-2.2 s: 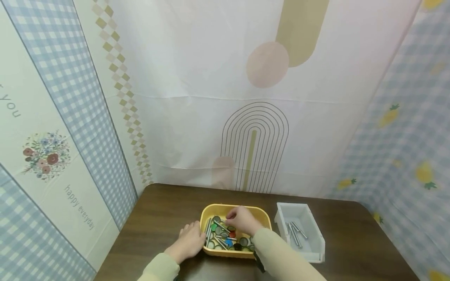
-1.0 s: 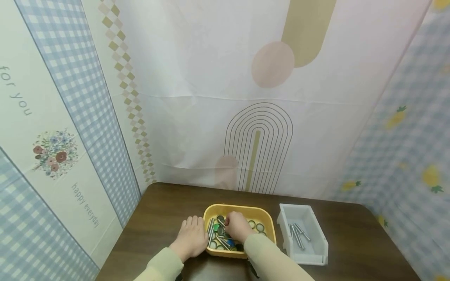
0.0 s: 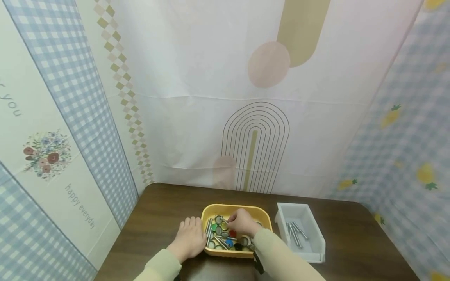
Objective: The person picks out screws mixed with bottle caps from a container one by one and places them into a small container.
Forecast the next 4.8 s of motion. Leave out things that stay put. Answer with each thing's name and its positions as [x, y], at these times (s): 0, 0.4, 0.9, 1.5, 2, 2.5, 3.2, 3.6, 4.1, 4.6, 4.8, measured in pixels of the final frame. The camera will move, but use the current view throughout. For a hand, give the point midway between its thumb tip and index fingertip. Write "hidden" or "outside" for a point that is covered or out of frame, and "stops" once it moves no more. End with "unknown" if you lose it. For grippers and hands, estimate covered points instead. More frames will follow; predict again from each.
silver screw: [226, 223] [235, 215] [242, 217] [264, 209] [287, 208] [289, 221] hidden hidden hidden hidden hidden
right hand: [233, 227] [240, 224] [245, 224] [266, 216] [290, 214] [293, 228] [293, 231] [290, 218] [273, 208] [240, 219] [232, 228]

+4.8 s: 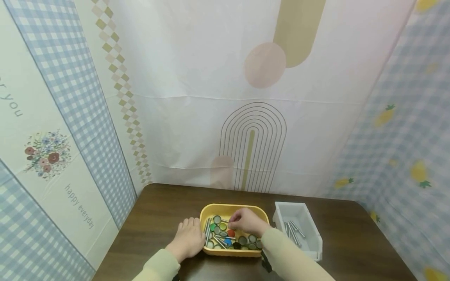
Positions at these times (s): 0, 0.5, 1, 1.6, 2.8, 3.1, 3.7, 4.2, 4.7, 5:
silver screw: [230, 238] [230, 238] [227, 237] [226, 236] [233, 213] [233, 214] [242, 211] [256, 205] [271, 201] [282, 203]
right hand: [231, 225] [229, 235] [231, 237] [232, 238] [237, 220] [238, 220] [245, 216] [259, 210] [273, 205] [284, 207]

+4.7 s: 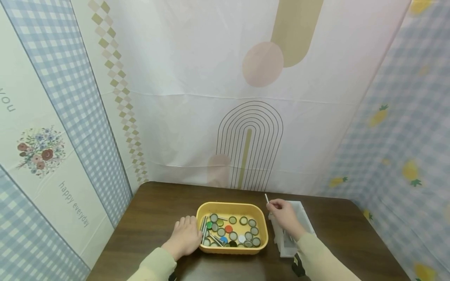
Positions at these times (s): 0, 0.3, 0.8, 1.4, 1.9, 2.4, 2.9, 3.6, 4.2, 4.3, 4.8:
silver screw: [267, 200] [278, 202] [282, 213] [282, 223] hidden hidden hidden hidden hidden hidden hidden
right hand: [269, 204] [280, 205] [284, 219] [286, 224] [284, 210] [248, 200] [221, 215] [221, 217] [222, 219] [222, 219] [229, 220]

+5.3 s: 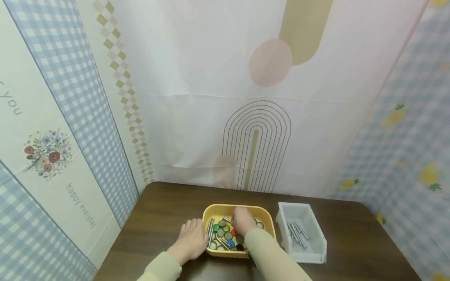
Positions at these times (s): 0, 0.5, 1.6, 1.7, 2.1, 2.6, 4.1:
silver screw: [228, 221] [228, 221] [228, 221] [228, 222] [229, 222] [240, 219] [292, 216]
right hand: [235, 223] [234, 224] [233, 224] [234, 225] [234, 224] [249, 223] [295, 223]

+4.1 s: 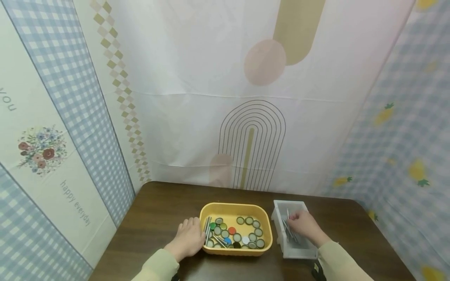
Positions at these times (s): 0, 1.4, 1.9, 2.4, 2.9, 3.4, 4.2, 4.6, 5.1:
silver screw: [221, 241] [221, 241] [221, 241] [221, 241] [221, 241] [220, 240] [224, 238] [227, 236] [237, 223]
right hand: [291, 222] [282, 206] [255, 207] [229, 225] [222, 241] [223, 243] [229, 238] [231, 239] [239, 227]

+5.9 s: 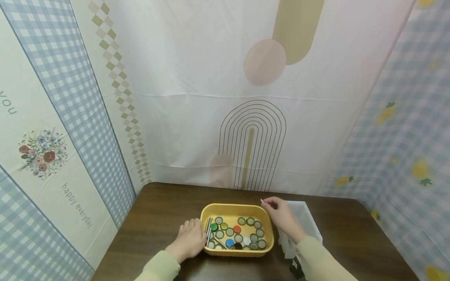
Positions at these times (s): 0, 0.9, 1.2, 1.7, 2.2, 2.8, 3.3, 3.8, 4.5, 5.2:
silver screw: [263, 202] [287, 211] [287, 215] [286, 218] [287, 224] hidden hidden hidden hidden hidden
right hand: [264, 203] [290, 211] [290, 215] [289, 218] [291, 222] [292, 224] [283, 208] [249, 210] [222, 240] [221, 244]

